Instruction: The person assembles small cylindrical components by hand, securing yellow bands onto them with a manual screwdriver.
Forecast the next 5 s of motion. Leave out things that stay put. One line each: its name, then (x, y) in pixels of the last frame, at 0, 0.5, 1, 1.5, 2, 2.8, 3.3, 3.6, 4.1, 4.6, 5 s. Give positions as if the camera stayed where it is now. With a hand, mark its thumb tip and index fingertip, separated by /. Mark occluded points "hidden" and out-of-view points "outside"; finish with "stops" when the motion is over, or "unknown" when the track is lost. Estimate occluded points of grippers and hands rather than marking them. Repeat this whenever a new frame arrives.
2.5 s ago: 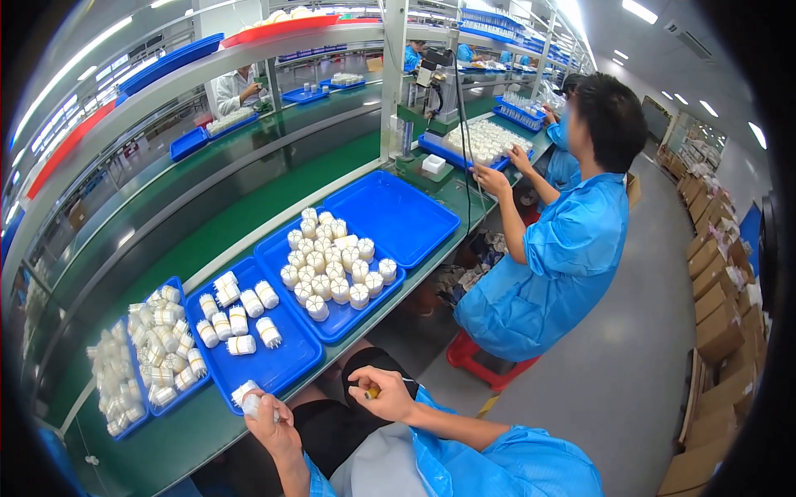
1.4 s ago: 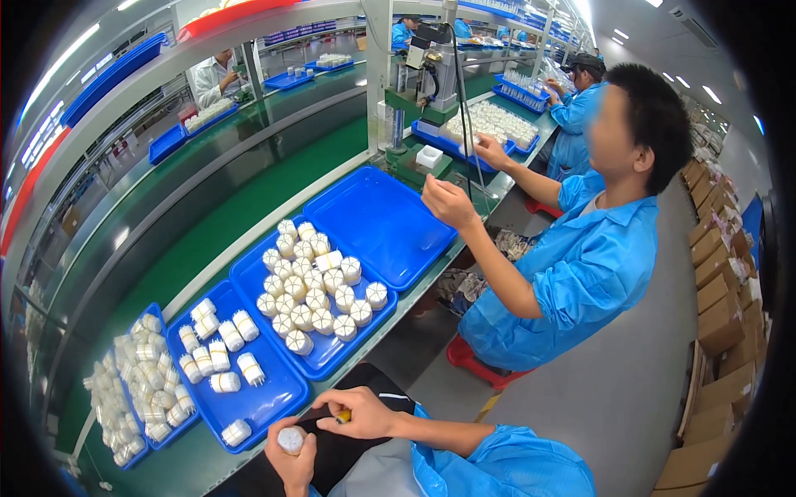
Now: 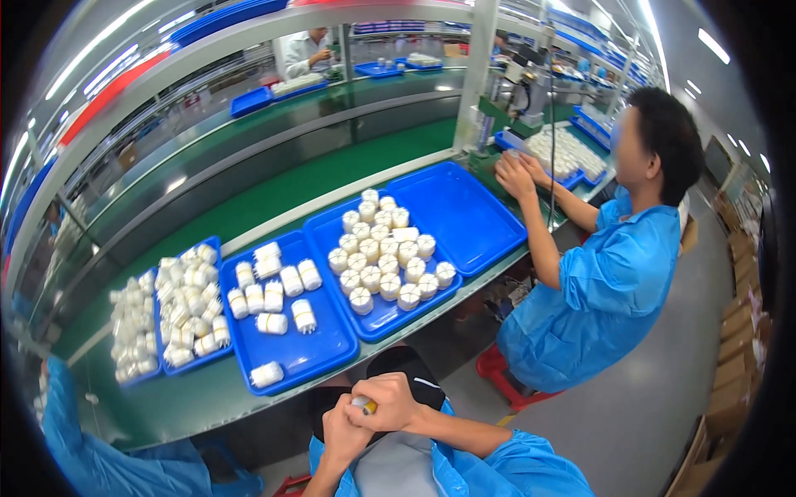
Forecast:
yellow-handled screwdriver: (369, 406) (361, 417) (387, 391) (373, 379) (370, 393) (365, 387) (369, 392) (365, 394) (366, 392) (384, 361) (386, 365)
white cylindrical component with yellow band: (358, 405) (356, 415) (350, 412) (340, 398) (350, 409) (357, 402) (356, 406) (357, 406) (354, 406) (330, 385) (316, 376)
left hand: (374, 411)/(359, 403) (379, 421)/(365, 400) (346, 400)/(363, 407) (361, 405)/(346, 386) (364, 410)/(352, 396) (367, 403)/(356, 391) (367, 409)/(357, 394) (366, 408)/(356, 394) (365, 405)/(354, 390) (349, 399)/(340, 369) (307, 376)/(325, 352)
right hand: (348, 408)/(361, 400) (345, 416)/(353, 409) (375, 396)/(379, 391) (370, 377)/(368, 381) (365, 397)/(367, 396) (366, 388)/(369, 386) (368, 395)/(370, 394) (366, 397)/(372, 395) (366, 395)/(368, 393) (380, 362)/(379, 368) (383, 368)/(381, 376)

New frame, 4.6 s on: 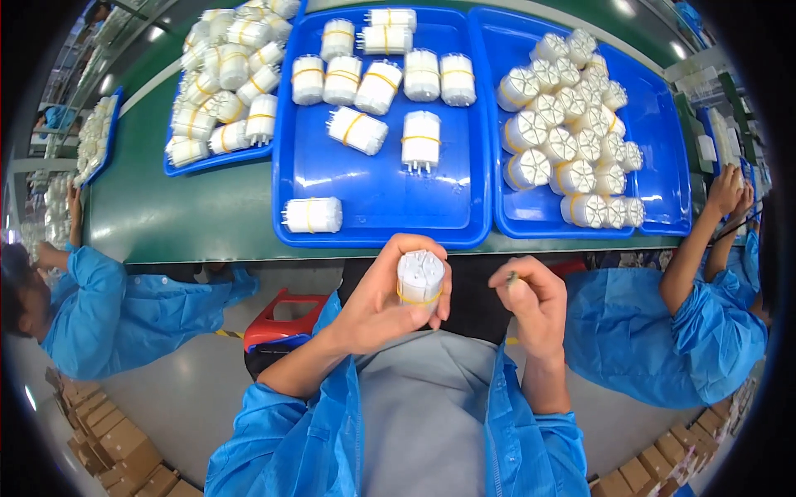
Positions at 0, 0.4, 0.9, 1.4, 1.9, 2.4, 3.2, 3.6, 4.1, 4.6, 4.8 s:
yellow-handled screwdriver: (512, 281) (502, 278) (514, 292) (512, 308) (500, 306) (488, 305) (521, 296) (552, 312) (613, 267) (619, 225) (640, 249)
white cylindrical component with yellow band: (419, 278) (410, 269) (419, 268) (439, 281) (447, 293) (449, 301) (431, 279) (422, 39) (435, 38) (446, 37) (446, 37)
white cylindrical component with yellow band: (632, 212) (632, 212) (632, 212) (632, 212) (632, 212) (632, 212) (632, 212) (632, 212) (632, 212) (623, 206) (644, 226)
left hand: (439, 321)/(444, 257) (401, 274)/(439, 224) (405, 272)/(449, 212) (467, 308)/(468, 257) (472, 320)/(479, 274) (474, 327)/(481, 276) (446, 287)/(463, 250) (452, 52)/(442, 37) (434, 17)/outside (431, 183)/(448, 92) (420, 262)/(444, 195)
right hand: (510, 283)/(496, 281) (499, 284)/(483, 284) (504, 293)/(509, 315) (618, 312)/(568, 333) (613, 299)/(549, 328) (619, 296)/(558, 331) (618, 287)/(572, 320) (588, 290)/(556, 324) (600, 237)/(615, 227) (609, 208)/(628, 196) (632, 224)/(645, 214)

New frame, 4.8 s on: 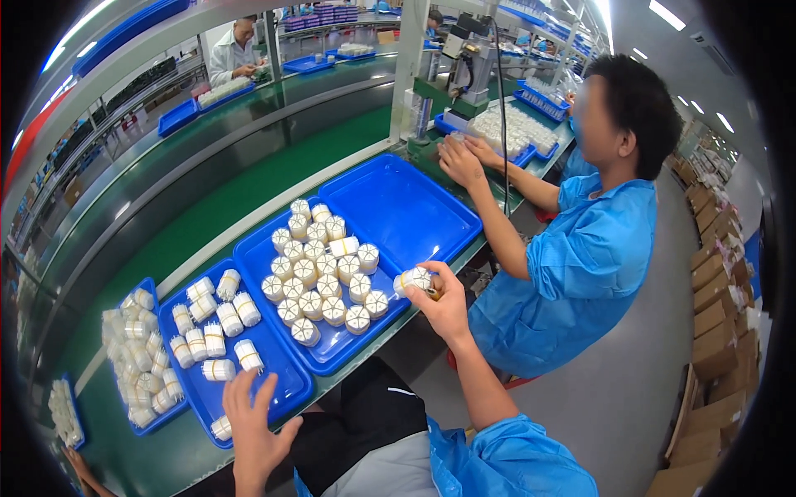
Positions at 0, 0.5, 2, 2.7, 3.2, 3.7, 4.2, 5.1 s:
yellow-handled screwdriver: (433, 292) (447, 330) (399, 340) (396, 331) (389, 342) (380, 346) (381, 347) (402, 346)
white cylindrical component with yellow band: (413, 282) (422, 322) (210, 445) (191, 435) (124, 425) (115, 385) (103, 408) (269, 433)
blue tray heaped with white components: (142, 357) (142, 357) (142, 357) (142, 357) (146, 359) (155, 358) (142, 384) (113, 394)
left hand: (292, 420)/(269, 380) (285, 413)/(282, 397) (226, 442)/(195, 422) (204, 429)/(179, 413) (114, 422)/(117, 416) (107, 375)/(113, 374) (97, 398)/(102, 401) (283, 433)/(263, 415)
right hand: (408, 288)/(417, 269) (425, 322)/(428, 309) (376, 332)/(377, 335) (372, 326)/(379, 339) (363, 333)/(376, 351) (355, 336)/(370, 356) (356, 341)/(369, 356) (384, 330)/(385, 339)

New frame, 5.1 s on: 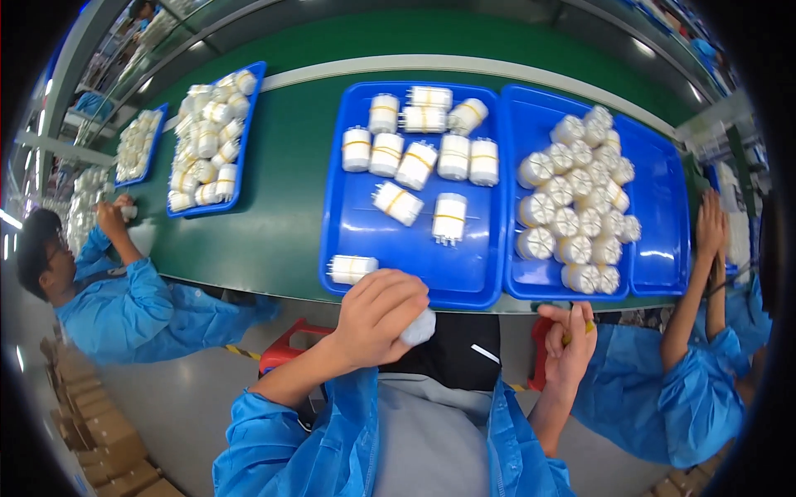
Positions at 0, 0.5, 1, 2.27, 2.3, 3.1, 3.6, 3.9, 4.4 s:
yellow-handled screwdriver: (580, 331) (594, 312) (594, 324) (528, 359) (526, 358) (526, 353) (519, 344) (533, 345) (511, 349)
white cylindrical component with yellow band: (418, 327) (400, 279) (359, 287) (459, 349) (458, 346) (454, 349) (452, 347) (448, 346) (446, 350)
blue tray with a few white components: (415, 193) (398, 168) (345, 176) stops
left hand: (418, 323)/(426, 301) (394, 279)/(412, 262) (381, 292)/(361, 256) (479, 366)/(485, 334) (479, 364)/(484, 333) (471, 368)/(479, 330) (468, 360)/(474, 325) (455, 351)/(469, 316) (464, 363)/(470, 330)
right hand: (582, 304)/(572, 309) (586, 292)/(572, 294) (597, 301)/(588, 309) (593, 348)/(542, 371) (589, 345)/(539, 369) (588, 334)/(536, 366) (577, 321)/(532, 359) (593, 323)/(546, 357) (564, 326)/(522, 362)

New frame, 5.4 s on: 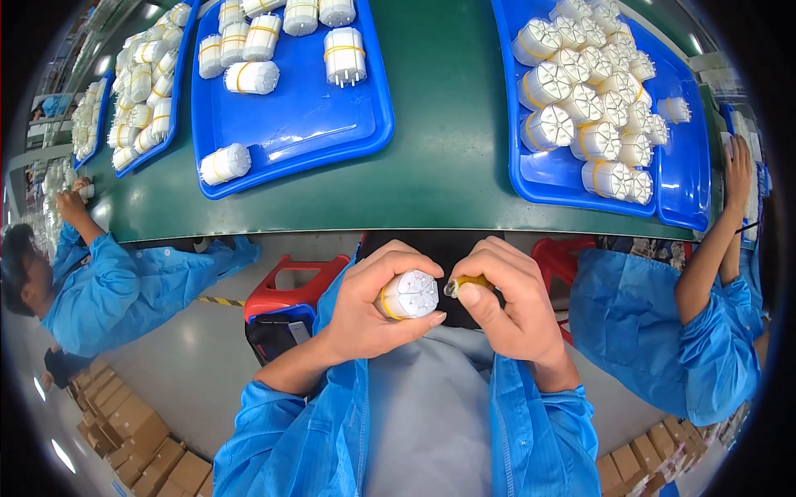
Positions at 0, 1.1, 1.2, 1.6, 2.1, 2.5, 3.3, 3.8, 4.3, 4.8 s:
yellow-handled screwdriver: (470, 285) (445, 289) (443, 289) (428, 292) (424, 281) (467, 261) (559, 255) (599, 289) (590, 300) (571, 293)
white cylindrical component with yellow band: (408, 296) (401, 293) (402, 294) (399, 297) (400, 290) (325, 155) (293, 129) stops
white cylindrical component with yellow band: (547, 129) (547, 129) (547, 129) (547, 129) (547, 129) (547, 129) (522, 213) (487, 246) (480, 259) (476, 270)
left hand: (439, 316)/(436, 268) (419, 295)/(417, 271) (419, 296)/(417, 272) (414, 294)/(413, 273) (414, 291)/(412, 269) (338, 176)/(321, 131) (504, 217)/(493, 170) (492, 268)/(496, 209) (490, 285)/(497, 235) (488, 296)/(502, 247)
right hand: (460, 290)/(465, 282) (435, 296)/(444, 295) (431, 298)/(441, 297) (429, 296)/(436, 295) (427, 291)/(431, 288) (464, 263)/(460, 266) (532, 243)/(558, 191) (578, 281)/(564, 286) (661, 316)/(594, 319) (649, 301)/(578, 314)

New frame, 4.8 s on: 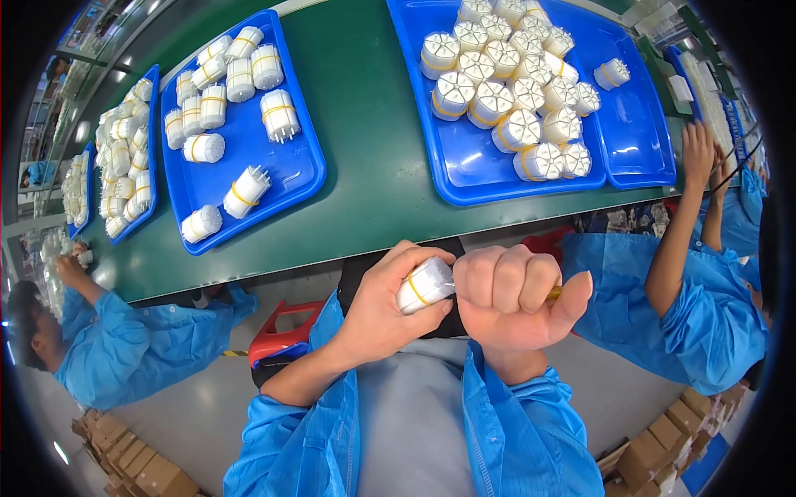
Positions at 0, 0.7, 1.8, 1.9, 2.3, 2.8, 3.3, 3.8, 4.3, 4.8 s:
yellow-handled screwdriver: (516, 290) (509, 279) (499, 277) (498, 276) (487, 267) (507, 271) (432, 293) (417, 297) (416, 291) (411, 293)
white cylindrical component with yellow band: (425, 285) (416, 281) (414, 278) (415, 280) (412, 276) (404, 279) (396, 303) stops
left hand: (446, 307)/(450, 259) (442, 300)/(438, 257) (437, 296)/(435, 253) (437, 297)/(436, 257) (434, 294)/(439, 261) (426, 301)/(426, 248) (420, 306)/(411, 279) (409, 301)/(403, 282) stops
right hand: (603, 279)/(531, 308) (591, 250)/(526, 293) (571, 241)/(516, 292) (570, 242)/(515, 292) (551, 223)/(507, 281) (557, 249)/(493, 267) (429, 294)/(439, 292) (414, 305)/(428, 301) (413, 298)/(429, 298) (410, 297)/(421, 291)

